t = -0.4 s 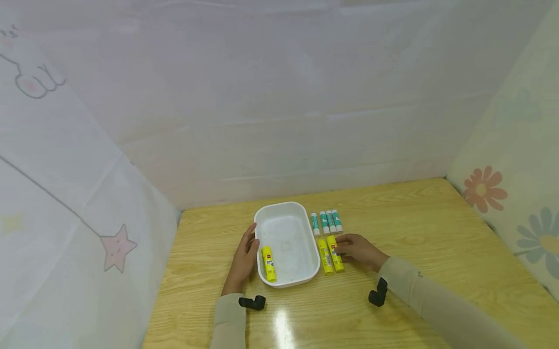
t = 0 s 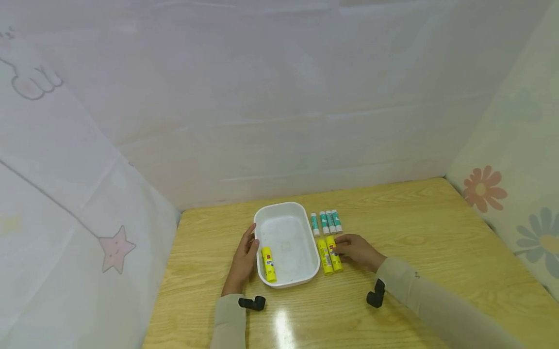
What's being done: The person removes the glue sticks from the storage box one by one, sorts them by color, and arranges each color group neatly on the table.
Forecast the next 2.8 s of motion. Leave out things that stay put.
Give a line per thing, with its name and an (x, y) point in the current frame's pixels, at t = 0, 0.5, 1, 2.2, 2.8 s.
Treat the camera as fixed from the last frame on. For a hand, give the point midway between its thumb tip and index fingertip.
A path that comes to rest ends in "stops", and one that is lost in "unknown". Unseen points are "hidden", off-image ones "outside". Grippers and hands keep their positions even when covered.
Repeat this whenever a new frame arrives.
right hand: (327, 245) (327, 246) (328, 243) (300, 237) (277, 248)

